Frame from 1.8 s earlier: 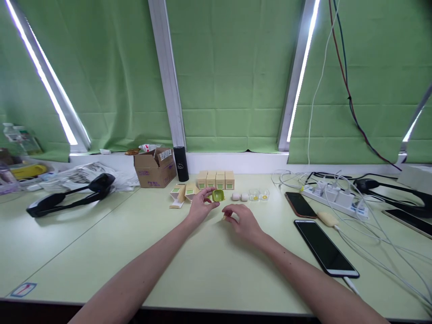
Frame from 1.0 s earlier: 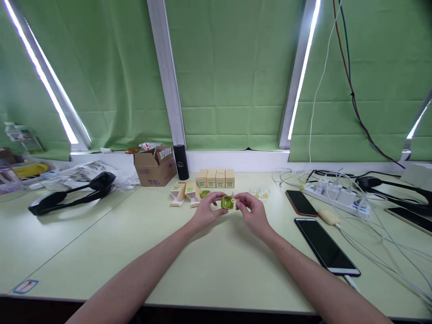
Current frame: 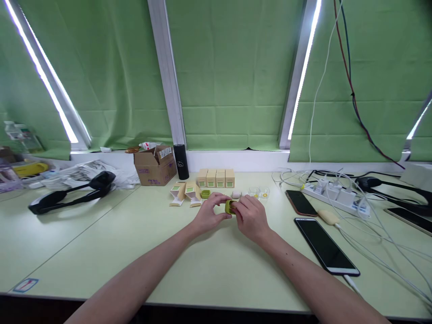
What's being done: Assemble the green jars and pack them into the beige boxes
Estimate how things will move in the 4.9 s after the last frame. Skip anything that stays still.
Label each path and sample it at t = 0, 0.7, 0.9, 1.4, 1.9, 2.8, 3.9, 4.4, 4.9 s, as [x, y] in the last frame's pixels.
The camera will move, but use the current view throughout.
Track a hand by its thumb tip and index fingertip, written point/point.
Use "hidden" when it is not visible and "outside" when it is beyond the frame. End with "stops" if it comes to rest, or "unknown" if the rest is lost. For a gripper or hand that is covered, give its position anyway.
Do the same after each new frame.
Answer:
left hand: [232, 216]/[232, 201] [232, 218]/[233, 202] [232, 218]/[233, 203] [228, 213]/[228, 199] [229, 211]/[227, 195] [227, 203]/[226, 207] [225, 201]/[223, 205] [219, 200]/[219, 193] [228, 208]/[230, 197]
right hand: [236, 206]/[233, 208] [234, 207]/[232, 211] [233, 208]/[232, 212] [237, 209]/[231, 202] [236, 209]/[231, 197] [235, 210]/[233, 199] [235, 208]/[234, 197] [238, 208]/[235, 195] [235, 209]/[229, 200]

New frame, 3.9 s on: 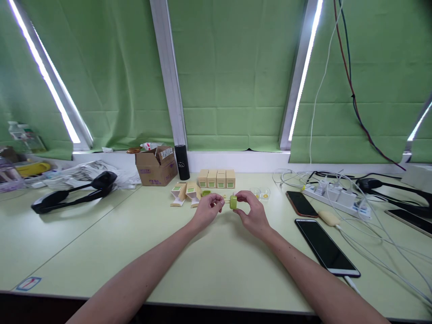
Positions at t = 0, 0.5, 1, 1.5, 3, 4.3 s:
left hand: [226, 201]/[224, 205] [219, 200]/[220, 193] [229, 209]/[231, 197] [227, 207]/[231, 197] [225, 198]/[224, 202] [227, 208]/[226, 194]
right hand: [236, 209]/[235, 197] [239, 208]/[236, 196] [236, 210]/[229, 201] [236, 209]/[226, 205] [237, 211]/[232, 196] [245, 202]/[241, 195]

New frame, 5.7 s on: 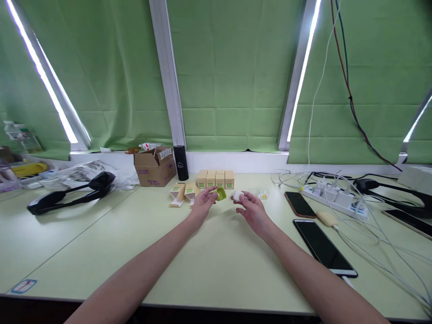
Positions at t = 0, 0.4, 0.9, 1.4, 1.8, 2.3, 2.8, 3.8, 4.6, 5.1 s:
green jar lid: [221, 193] [222, 196] [225, 200] [227, 203] [228, 204] [228, 202] [227, 196] [225, 200] [224, 203] [228, 200]
white round jar insert: [237, 195] [236, 200] [235, 201] [234, 203] [233, 204] [232, 203] [230, 201] stops
left hand: [218, 193]/[219, 188] [221, 195]/[222, 190] [224, 199]/[224, 195] [227, 204]/[226, 198] [230, 207]/[226, 200] [233, 211]/[232, 193] [229, 202]/[230, 194] [232, 204]/[233, 195] [233, 206]/[233, 196] [232, 202]/[232, 194]
right hand: [240, 196]/[238, 194] [233, 203]/[234, 196] [233, 199]/[232, 197] [231, 200]/[230, 198] [231, 200]/[229, 199] [233, 199]/[232, 200] [231, 206]/[233, 197] [235, 210]/[225, 199] [233, 209]/[225, 197] [233, 209]/[229, 193]

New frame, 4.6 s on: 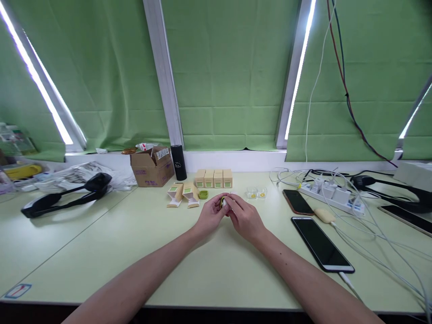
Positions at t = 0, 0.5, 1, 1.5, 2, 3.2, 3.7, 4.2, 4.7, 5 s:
green jar lid: [221, 202] [226, 200] [226, 201] [227, 206] [221, 196] [214, 191] [214, 190] [212, 189] [214, 190] [217, 193]
white round jar insert: [224, 203] [226, 203] [228, 195] [228, 199] hidden [218, 192] [218, 191] [216, 189] [218, 191] [220, 195]
clear jar base: [251, 193] [251, 193] [251, 193] [251, 193] hidden [223, 211] [221, 214] [219, 218] [228, 202] [228, 201]
left hand: [231, 205]/[230, 195] [229, 202]/[230, 193] [219, 197]/[222, 191] [224, 208]/[231, 200] [222, 202]/[221, 191] [214, 190]/[213, 190] [214, 189]/[213, 192] [211, 188]/[211, 192] [212, 188]/[213, 196] [214, 189]/[215, 201]
right hand: [230, 209]/[222, 196] [230, 208]/[226, 192] [230, 204]/[234, 191] [231, 199]/[235, 197] [242, 199]/[239, 197] [236, 214]/[230, 197] [224, 218]/[224, 208] [226, 224]/[217, 212] [234, 197]/[234, 199] [234, 198]/[235, 199]

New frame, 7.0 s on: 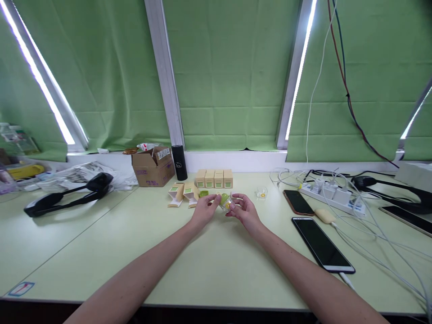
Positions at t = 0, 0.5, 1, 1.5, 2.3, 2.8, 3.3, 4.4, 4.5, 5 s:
green jar lid: [225, 200] [227, 198] [228, 198] [229, 200] [229, 198] [222, 206] [223, 210] stops
clear jar base: [227, 204] [228, 204] [228, 203] [229, 204] [228, 204] [223, 212] [223, 216] stops
open beige box: [191, 193] [191, 193] [191, 193] [191, 193] [191, 193] [191, 193] [190, 188] [221, 173] [234, 183] [240, 188]
left hand: [222, 195]/[224, 203] [219, 195]/[219, 192] [225, 202]/[224, 195] [226, 203]/[223, 199] [226, 201]/[222, 194] [225, 214]/[224, 203] [208, 199]/[206, 198] [220, 204]/[227, 188] [226, 212]/[236, 197] [223, 212]/[227, 206]
right hand: [230, 204]/[233, 197] [232, 203]/[236, 195] [230, 203]/[231, 193] [224, 210]/[228, 193] [229, 207]/[235, 194] [236, 213]/[236, 194] [236, 211]/[236, 194] [236, 193]/[237, 191] [240, 190]/[237, 191] [240, 196]/[242, 189]

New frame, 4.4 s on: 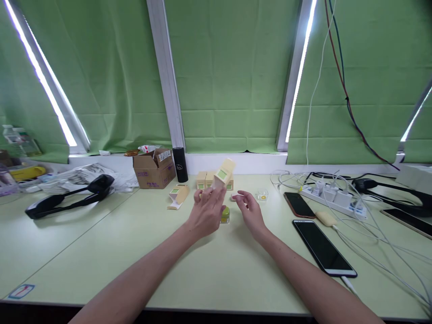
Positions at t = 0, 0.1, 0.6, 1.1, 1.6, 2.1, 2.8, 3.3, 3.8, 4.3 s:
open beige box: [223, 176] [236, 186] [241, 192] [226, 209] [224, 206] [224, 206] [218, 187] [224, 197] [227, 200] [226, 201]
left hand: [221, 207]/[228, 191] [226, 214]/[237, 200] [224, 215]/[228, 208] [224, 210]/[223, 196] [220, 205]/[219, 204] [220, 207]/[220, 203] [220, 197]/[218, 188] [219, 193]/[214, 186] [223, 204]/[222, 192] [223, 202]/[223, 192]
right hand: [237, 196]/[237, 194] [240, 192]/[237, 193] [241, 198]/[243, 192] [236, 212]/[231, 199] [238, 211]/[229, 207] [236, 213]/[229, 206] [233, 213]/[234, 193] [228, 215]/[226, 197] [237, 205]/[232, 193] [233, 206]/[231, 193]

